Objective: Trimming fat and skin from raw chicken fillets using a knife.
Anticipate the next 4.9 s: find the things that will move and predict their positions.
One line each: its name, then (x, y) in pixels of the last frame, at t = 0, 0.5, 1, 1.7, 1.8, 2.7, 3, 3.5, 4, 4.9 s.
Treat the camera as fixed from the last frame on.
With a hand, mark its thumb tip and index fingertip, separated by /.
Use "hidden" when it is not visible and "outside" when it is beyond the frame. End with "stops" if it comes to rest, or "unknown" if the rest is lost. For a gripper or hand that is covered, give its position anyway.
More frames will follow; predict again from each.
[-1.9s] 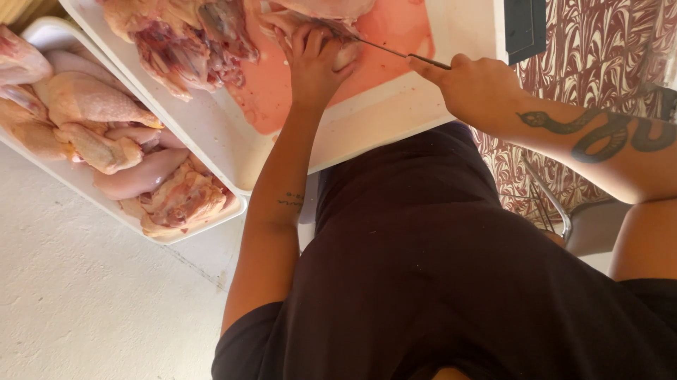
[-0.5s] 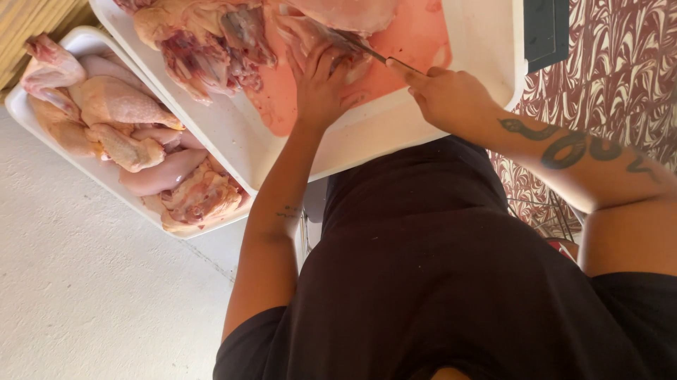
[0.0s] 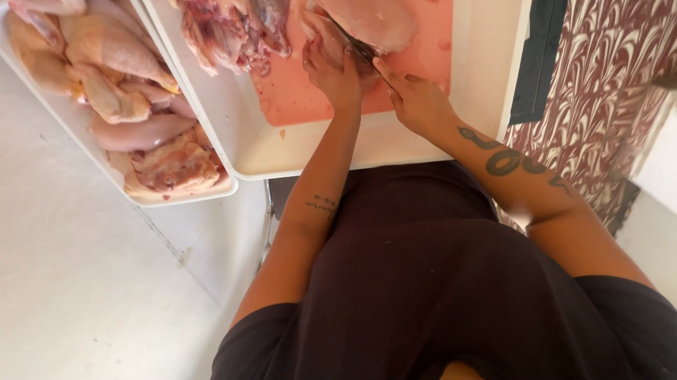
dark-handled kitchen knife: (365, 55) (369, 48) (396, 71) (406, 89) (405, 83) (339, 47) (330, 32) (338, 45) (326, 33) (364, 69)
skinless raw chicken breast: (360, 30) (370, 35) (370, 39) (362, 37) (360, 33) (338, 37) (345, 32) (341, 33) (339, 31) (352, 35)
left hand: (346, 51)/(317, 35) (345, 49)/(320, 35) (338, 47)/(316, 36) (339, 43)/(315, 34) (346, 38)/(314, 30) (313, 28)/(297, 21) (316, 25)/(300, 17) (311, 21)/(291, 10) (312, 23)/(291, 7) (334, 45)/(313, 30)
right hand: (394, 92)/(377, 59) (393, 87)/(377, 56) (424, 109)/(408, 76) (443, 125)/(423, 92) (437, 122)/(419, 87) (367, 80)/(348, 51) (360, 69)/(338, 40) (373, 79)/(348, 49) (362, 70)/(336, 41) (394, 102)/(377, 73)

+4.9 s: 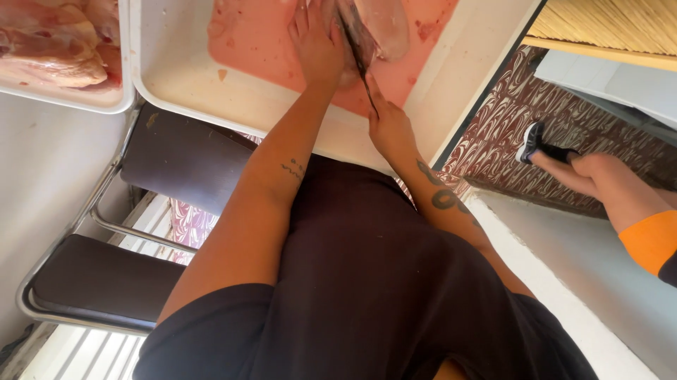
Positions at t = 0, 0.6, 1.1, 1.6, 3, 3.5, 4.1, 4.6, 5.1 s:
dark-handled kitchen knife: (360, 63) (401, 118) (409, 114) (392, 102) (366, 66) (376, 89) (428, 128) (434, 139) (360, 47)
skinless raw chicken breast: (365, 26) (356, 31) (356, 31) (356, 31) (362, 36) (363, 42) (364, 50) (364, 50) (364, 33)
left hand: (330, 24)/outside (268, 56)/(274, 57) (282, 40)/(261, 32) (292, 58)/outside (355, 88)/(340, 34) (356, 87)/(334, 34) (286, 61)/(277, 82) (264, 50)/(257, 41) outside
right hand: (371, 107)/(370, 74) (416, 160)/(413, 125) (419, 160)/(421, 122) (396, 150)/(404, 112) (382, 108)/(378, 77) (395, 135)/(389, 104) (439, 166)/(437, 132) (444, 174)/(443, 138) (373, 93)/(369, 55)

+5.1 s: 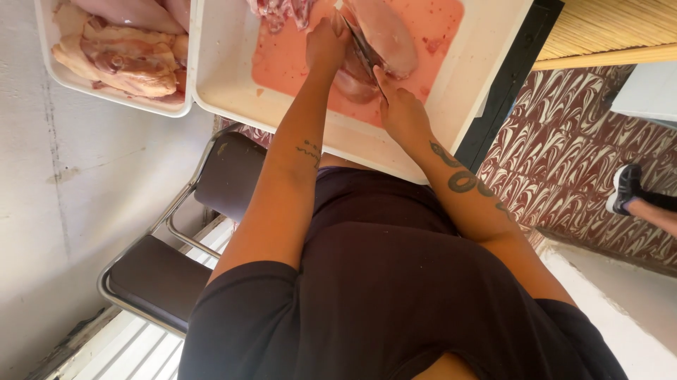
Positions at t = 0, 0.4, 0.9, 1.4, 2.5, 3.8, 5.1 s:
dark-handled kitchen knife: (367, 59) (366, 57) (376, 73) (380, 82) (402, 107) (394, 89) (388, 85)
skinless raw chicken breast: (372, 49) (376, 48) (378, 51) (388, 66) (389, 65) (379, 64) (374, 57)
left hand: (342, 31)/(333, 33) (347, 40)/(338, 45) (350, 47)/(338, 45) (351, 55)/(342, 43) (382, 109)/(367, 79) (363, 82)/(373, 73) (368, 87)/(365, 73)
right hand: (382, 98)/(376, 66) (384, 93)/(375, 63) (392, 112)/(387, 80) (399, 122)/(391, 91) (428, 142)/(407, 112) (416, 126)/(404, 98) (410, 124)/(399, 95)

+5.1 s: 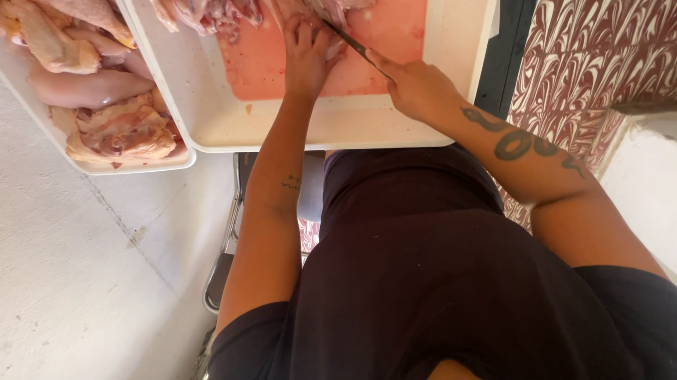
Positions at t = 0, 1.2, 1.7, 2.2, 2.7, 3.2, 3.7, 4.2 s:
dark-handled kitchen knife: (353, 44) (361, 56) (375, 69) (364, 75) (335, 79) (309, 50) (325, 76) (310, 59)
skinless raw chicken breast: (328, 13) (324, 25) (318, 33) (306, 12) (306, 12) (306, 1) (317, 16) (306, 25)
left hand: (339, 47)/(327, 35) (337, 47)/(323, 41) (330, 56)/(317, 45) (271, 50)/(264, 68) (250, 35)/(237, 16) (298, 22)/(254, 5) (290, 24)/(256, 10) (300, 47)/(288, 29)
right hand: (394, 80)/(371, 49) (396, 91)/(374, 64) (428, 103)/(387, 75) (392, 111)/(376, 76) (358, 117)/(351, 82) (333, 89)/(322, 54) (348, 112)/(339, 78) (336, 96)/(322, 60)

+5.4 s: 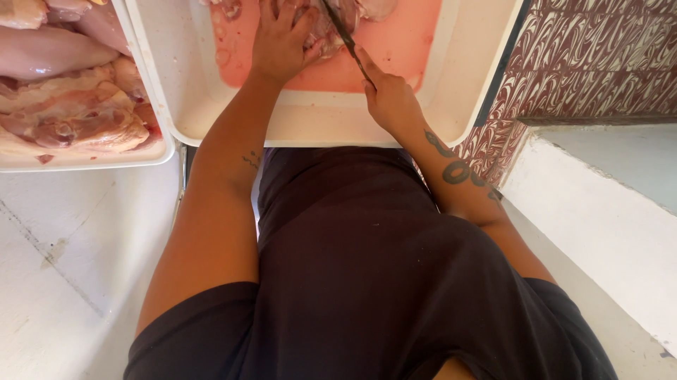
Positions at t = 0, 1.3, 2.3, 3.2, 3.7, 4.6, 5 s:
dark-handled kitchen knife: (348, 42) (379, 58) (391, 69) (397, 54) (424, 72) (406, 78) (396, 76)
skinless raw chicken breast: (344, 15) (354, 5) (350, 10) (349, 15) (344, 8) outside outside
left hand: (323, 32)/(312, 11) (350, 41)/(339, 19) (354, 36)/(342, 36) (347, 37)/(346, 39) (332, 40)/(338, 38) (285, 39)/(278, 56) (341, 79)/(339, 50)
right hand: (369, 81)/(359, 45) (397, 102)/(390, 67) (417, 107)/(401, 74) (442, 90)/(400, 59) (466, 105)/(430, 74) (422, 126)/(418, 90) (417, 124)/(412, 87)

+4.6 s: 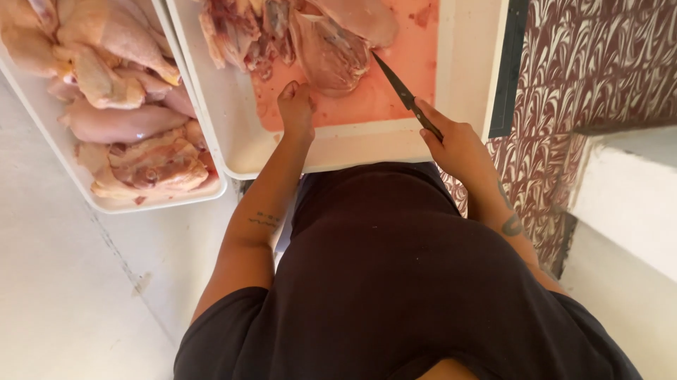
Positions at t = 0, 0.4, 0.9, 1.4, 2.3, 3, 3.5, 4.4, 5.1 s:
dark-handled kitchen knife: (405, 96) (394, 95) (414, 96) (441, 95) (385, 73) (367, 30) (400, 51) (372, 27) (384, 31)
skinless raw chicken breast: (341, 38) (341, 38) (341, 38) (345, 41) (340, 22) (387, 29) (393, 29) (391, 27) (401, 31)
left hand: (308, 87)/(302, 100) (346, 105)/(341, 82) (345, 97)/(327, 81) (325, 59)/(308, 60) (314, 26)/(278, 23) (354, 30)/(347, 35) (356, 24)/(348, 35) (349, 21)/(346, 33) (351, 22)/(348, 38)
right hand: (426, 134)/(418, 104) (420, 132)/(411, 102) (445, 130)/(432, 99) (469, 123)/(455, 88) (419, 100)/(398, 68) (392, 66)/(378, 34) (423, 87)/(410, 56) (402, 67)/(382, 33) (417, 77)/(392, 39)

